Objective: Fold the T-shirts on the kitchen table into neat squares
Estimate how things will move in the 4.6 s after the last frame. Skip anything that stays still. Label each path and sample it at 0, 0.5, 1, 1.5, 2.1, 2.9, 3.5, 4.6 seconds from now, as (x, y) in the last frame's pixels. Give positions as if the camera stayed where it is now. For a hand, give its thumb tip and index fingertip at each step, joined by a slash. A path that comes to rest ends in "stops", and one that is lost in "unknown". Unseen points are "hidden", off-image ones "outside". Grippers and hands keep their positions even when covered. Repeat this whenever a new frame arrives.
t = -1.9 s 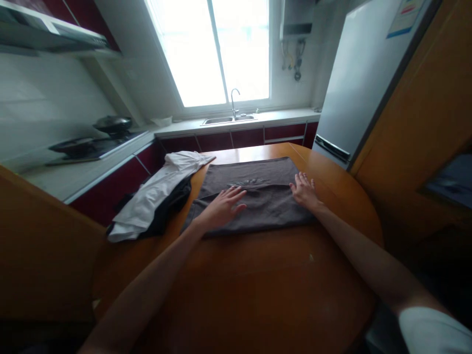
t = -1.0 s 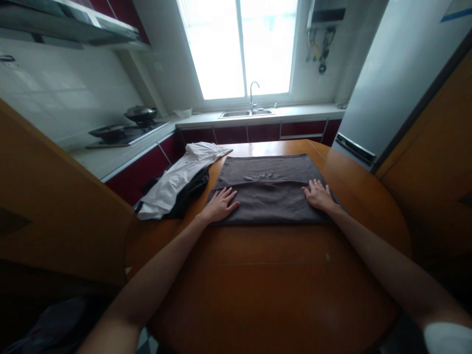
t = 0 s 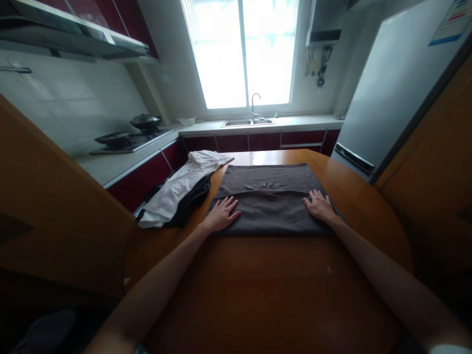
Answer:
dark gray T-shirt: (269, 199) (269, 200) (269, 199) (270, 199) (271, 200) (275, 244) (275, 221) (272, 219)
left hand: (240, 213)/(238, 201) (231, 204)/(229, 195) (230, 204)/(230, 196) (209, 237)/(214, 225) (204, 232)/(212, 229) (157, 280)/(168, 278) (204, 194)/(204, 195) (247, 198)/(245, 188)
right hand: (305, 199)/(310, 193) (305, 199)/(311, 193) (307, 197)/(313, 188) (337, 225)/(332, 218) (347, 232)/(341, 228) (411, 274)/(402, 270) (340, 189)/(337, 191) (301, 188)/(303, 182)

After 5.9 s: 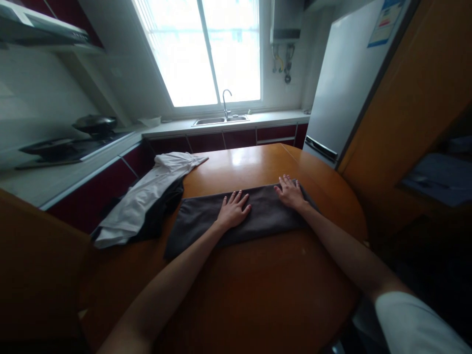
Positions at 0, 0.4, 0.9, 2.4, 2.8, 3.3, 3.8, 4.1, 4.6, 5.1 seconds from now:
right hand: (274, 188)/(279, 179) (292, 182)/(293, 179) (294, 179)/(293, 178) (289, 181)/(291, 179) (280, 182)/(282, 176) (273, 188)/(278, 181) (263, 195)/(265, 184) (259, 201)/(262, 191) (252, 208)/(254, 196) (256, 207)/(253, 198)

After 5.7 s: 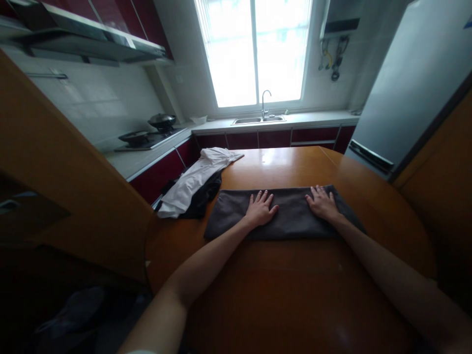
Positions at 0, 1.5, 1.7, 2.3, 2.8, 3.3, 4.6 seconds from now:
dark gray T-shirt: (282, 213) (280, 212) (281, 213) (280, 213) (282, 213) (301, 212) (315, 208)
left hand: (278, 205)/(273, 194) (222, 208)/(215, 210) (222, 212)/(215, 211) (222, 207)/(219, 195) (233, 195)/(234, 186) (281, 190)/(279, 169) (287, 218)/(293, 209)
right hand: (307, 195)/(312, 187) (308, 193)/(313, 186) (308, 192)/(311, 186) (273, 201)/(274, 192) (267, 200)/(270, 192) (274, 177)/(267, 185) (332, 190)/(336, 195)

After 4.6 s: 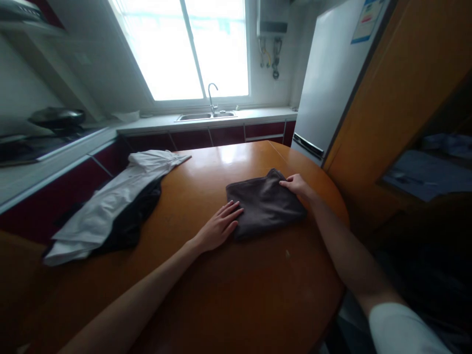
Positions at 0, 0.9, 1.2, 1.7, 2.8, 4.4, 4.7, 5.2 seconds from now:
dark gray T-shirt: (264, 205) (263, 207) (265, 207) (263, 208) (263, 208) (261, 205) (262, 205) (289, 187)
left hand: (237, 222)/(244, 211) (238, 223)/(244, 212) (248, 194)/(250, 184) (251, 201)/(252, 190) (249, 200)/(253, 194) (217, 185)/(221, 185) stops
right hand: (277, 183)/(281, 187) (270, 186)/(273, 176) (270, 186)/(274, 176) (270, 186)/(274, 177) (270, 186)/(274, 177) (279, 182)/(283, 188) (277, 181)/(280, 186) (302, 170)/(304, 173)

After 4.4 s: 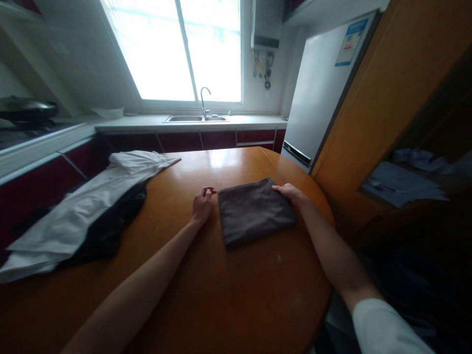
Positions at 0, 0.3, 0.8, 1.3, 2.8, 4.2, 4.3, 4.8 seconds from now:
dark gray T-shirt: (254, 210) (256, 212) (282, 192) (298, 180) (301, 179) (289, 185) stops
left hand: (209, 190)/(214, 189) (209, 190)/(214, 189) (211, 190)/(215, 190) (214, 190)/(216, 189) (216, 192)/(219, 189) (212, 192)/(215, 190) (194, 184)/(195, 182) (106, 216)/(56, 214)
right hand: (272, 188)/(275, 194) (270, 186)/(273, 191) (293, 176)/(295, 180) (304, 163)/(308, 166) (271, 175)/(278, 168) (238, 192)/(242, 186) stops

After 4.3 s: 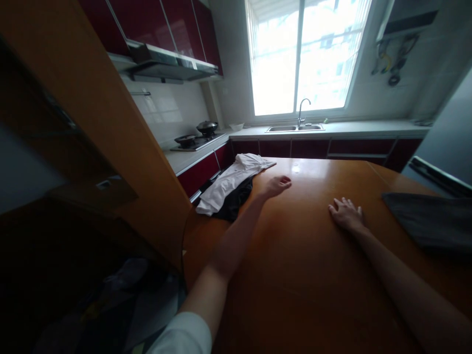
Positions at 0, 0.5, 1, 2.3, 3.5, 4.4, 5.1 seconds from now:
white T-shirt: (231, 179) (231, 179) (235, 177) (279, 206) (302, 235) (304, 229) (306, 229)
left hand: (290, 185)/(290, 184) (232, 191)/(215, 182) (222, 181)/(222, 178) (323, 235)/(309, 232) (304, 211)/(304, 213) (290, 196)/(292, 192) (311, 217)/(316, 210)
right hand: (330, 205)/(334, 200) (330, 205)/(335, 200) (330, 205)/(335, 200) (337, 200)/(334, 200) (329, 196)/(328, 200) (379, 196)/(375, 190) (372, 196)/(367, 198)

